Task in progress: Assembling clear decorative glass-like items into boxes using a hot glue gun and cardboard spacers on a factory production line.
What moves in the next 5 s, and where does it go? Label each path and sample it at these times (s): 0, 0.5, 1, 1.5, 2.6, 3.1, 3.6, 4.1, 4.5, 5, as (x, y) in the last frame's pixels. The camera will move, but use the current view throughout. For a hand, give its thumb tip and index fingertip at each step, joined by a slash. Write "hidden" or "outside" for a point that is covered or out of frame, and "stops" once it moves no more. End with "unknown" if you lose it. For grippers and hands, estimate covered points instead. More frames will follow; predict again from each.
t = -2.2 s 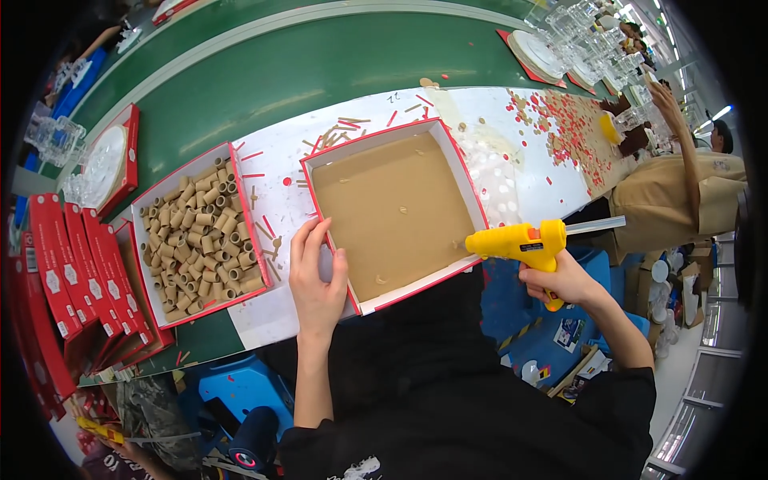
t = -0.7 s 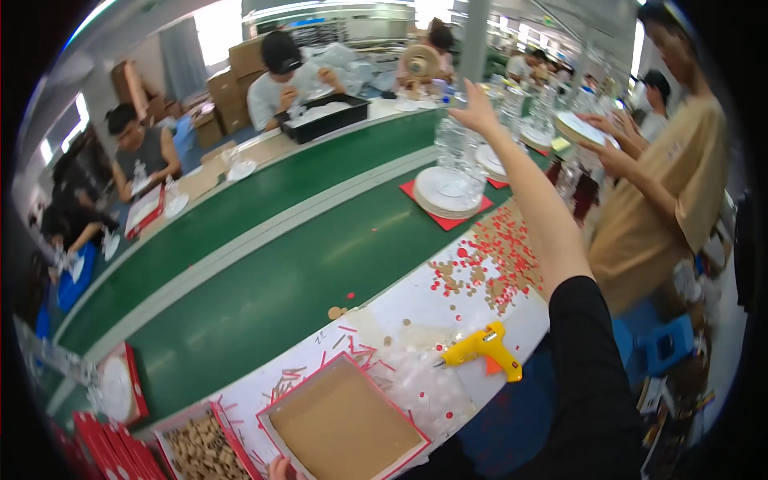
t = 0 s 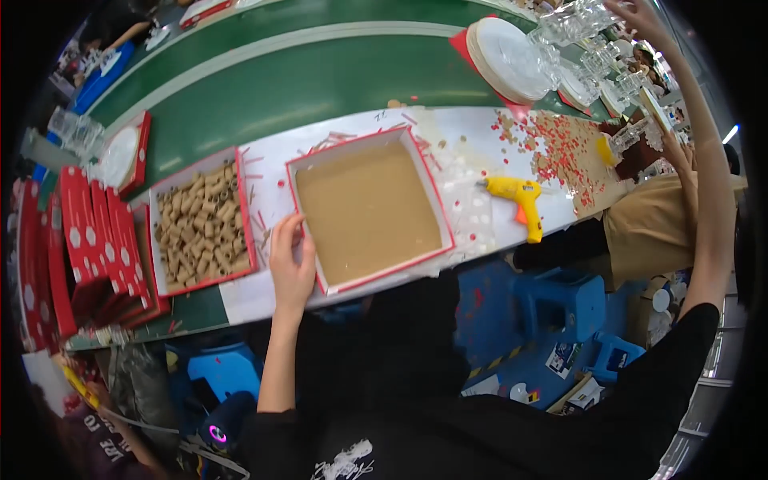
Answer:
shallow red cardboard box: (368, 209) (368, 209) (368, 209) (368, 209) (368, 209) (368, 209) (368, 209) (376, 224) (375, 212) (310, 233)
clear ornament on round white base with red card: (540, 48) (447, 156) (387, 168) (375, 187) (377, 172) (379, 180) (385, 182) (393, 183) (409, 169) (386, 234)
left hand: (319, 235)/(316, 213) (312, 233)/(305, 210) (326, 230)/(314, 206) (324, 233)/(311, 208) (354, 182)/(365, 163) (348, 176)/(352, 167) (341, 304)/(339, 278) (366, 321)/(367, 281) (370, 316)/(383, 276) (291, 313)/(299, 294)
right hand: (642, 25)/(646, 27) outside (382, 30)/outside (352, 75)/(443, 45) (376, 167)/(362, 146) (387, 161)/(378, 148) (456, 280)/(454, 261) (448, 277)/(447, 247) (461, 265)/(456, 226) (443, 288)/(419, 143)

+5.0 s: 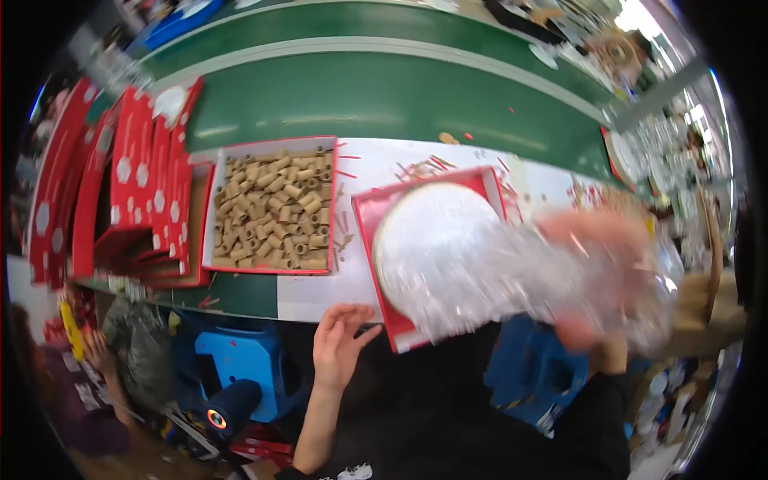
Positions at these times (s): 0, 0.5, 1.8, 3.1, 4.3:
yellow hot glue gun: (576, 258) (576, 258) (574, 260) (538, 333) (538, 327)
shallow red cardboard box: (434, 254) (397, 357) (421, 232) stops
clear ornament on round white base with red card: (504, 270) (475, 388) (451, 178) stops
left hand: (347, 326)/(358, 308) (366, 315)/(403, 299) (307, 265)/(306, 249) (439, 320)/(434, 300) (437, 332)/(436, 309)
right hand: (552, 323)/(570, 206) (576, 461)/(661, 361) (575, 276)/(587, 277) (530, 371)/(523, 363) (529, 365)/(524, 360)

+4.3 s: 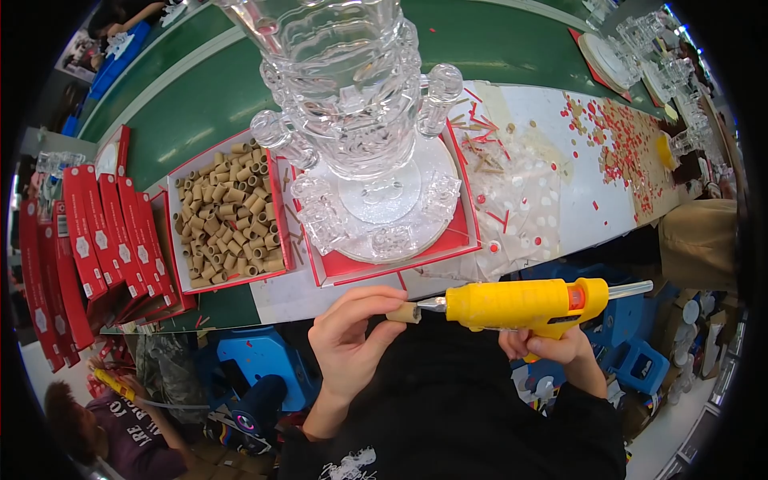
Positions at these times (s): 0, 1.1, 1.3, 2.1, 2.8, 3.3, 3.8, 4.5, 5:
yellow hot glue gun: (534, 306) (555, 201) (549, 201) (549, 201) (549, 201) (549, 201) (546, 200) (568, 234) (553, 264)
short brown cardboard tube: (403, 312) (409, 293) (443, 301) (513, 260) (471, 254) (469, 253) (458, 256) (448, 253) (446, 251)
left hand: (405, 325)/(395, 301) (414, 303)/(409, 278) (450, 314)/(445, 289) (471, 258)/(483, 237) (450, 264)/(455, 242) (450, 263)/(456, 243) (442, 267)/(444, 248) (430, 260)/(431, 244) (425, 259)/(426, 243)
right hand: (530, 349)/(523, 343) (564, 221)/(557, 228) (558, 244)/(561, 232) (522, 264)/(522, 253) (484, 265)/(484, 246) (480, 265)/(479, 246) (558, 229)/(570, 208) (579, 268)/(552, 239) (565, 300)/(542, 264)

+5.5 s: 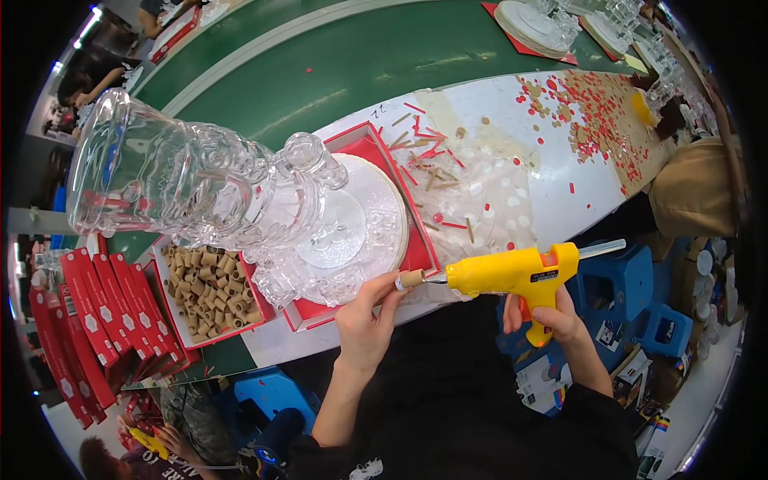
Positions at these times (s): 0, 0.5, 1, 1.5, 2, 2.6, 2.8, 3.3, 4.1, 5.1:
yellow hot glue gun: (522, 274) (518, 265) (518, 270) (518, 281) (535, 195) (527, 198) (525, 199) (525, 197) (522, 199) (519, 182)
shallow red cardboard box: (342, 228) (342, 228) (342, 228) (342, 228) (342, 228) (342, 228) (342, 228) (342, 228) (283, 89) (216, 131)
clear ornament on round white base with red card: (276, 208) (276, 208) (276, 208) (276, 208) (276, 208) (276, 208) (276, 208) (276, 208) (244, 48) (203, 85)
short brown cardboard tube: (412, 278) (412, 278) (412, 279) (415, 276) (421, 263) (426, 266) (426, 265) (406, 216) (356, 108) hidden
shallow red cardboard box: (54, 358) (54, 358) (54, 358) (54, 358) (54, 358) (54, 358) (54, 358) (54, 358) (54, 358) (56, 375)
left hand: (393, 289)/(390, 274) (394, 290)/(390, 275) (396, 290)/(390, 276) (397, 289)/(392, 274) (412, 280)/(406, 270) (402, 290)/(413, 277) (403, 291)/(412, 278) (411, 286)/(418, 272) (243, 5)/outside (53, 343)/(33, 339)
right hand: (534, 314)/(509, 279) (532, 303)/(504, 272) (531, 313)/(506, 277) (525, 322)/(508, 285) (530, 225)/(518, 209) (524, 229)/(512, 214) (522, 231)/(511, 219) (520, 229)/(509, 212) (512, 229)/(508, 216) (514, 208)/(514, 196)

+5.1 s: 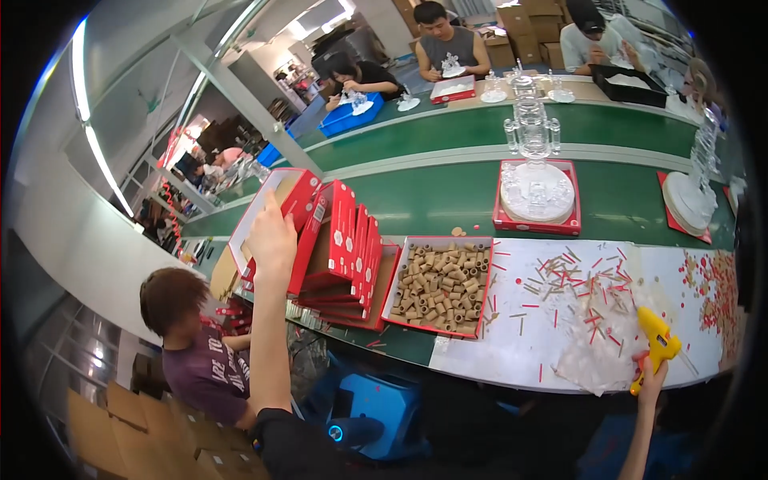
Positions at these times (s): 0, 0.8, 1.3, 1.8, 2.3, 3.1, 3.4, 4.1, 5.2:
yellow hot glue gun: (659, 338) (677, 344) (629, 320) (582, 321) (587, 322) (638, 309) (639, 312) (618, 347) (589, 385)
shallow red cardboard box: (274, 226) (571, 325) (570, 339) stops
left hand: (286, 210)/(268, 188) (570, 381)/(584, 368) (525, 345)/(530, 331) (529, 345)/(527, 319) stops
right hand: (648, 357)/(651, 349) (662, 356)/(663, 350) (614, 352)/(620, 332) (575, 352)/(579, 348) (580, 352)/(583, 346) (629, 336)/(631, 337) (632, 341)/(633, 337) (609, 379)/(612, 372) (582, 422)/(581, 413)

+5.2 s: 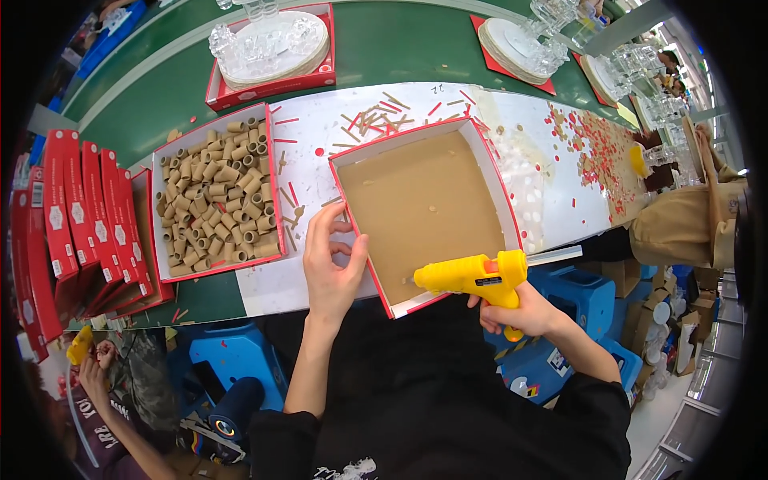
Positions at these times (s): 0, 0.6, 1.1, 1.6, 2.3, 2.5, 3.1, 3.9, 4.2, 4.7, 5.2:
yellow hot glue gun: (480, 277) (536, 260) (554, 253) (556, 254) (558, 186) stops
clear ornament on round white base with red card: (530, 34) (530, 34) (530, 34) (530, 34) (530, 34) (530, 34) (506, 15) (456, 118) (455, 133) (426, 154) (434, 154)
left hand: (364, 237)/(347, 204) (363, 238)/(345, 205) (359, 237)/(343, 204) (360, 240)/(344, 206) (348, 182)/(342, 136) (450, 91)/(428, 46) outside (299, 107)/(318, 120) (323, 131)/(325, 143) (347, 169)/(336, 133) (377, 149)/(376, 115)
right hand: (483, 315)/(474, 301) (534, 302)/(522, 276) (547, 290)/(542, 279) (548, 292)/(544, 276) (565, 200)/(560, 211) (565, 208)/(561, 217) (554, 213)/(554, 220) (564, 207)/(562, 210) (564, 207)/(562, 211) (565, 209)/(563, 213) (579, 184)/(572, 185)

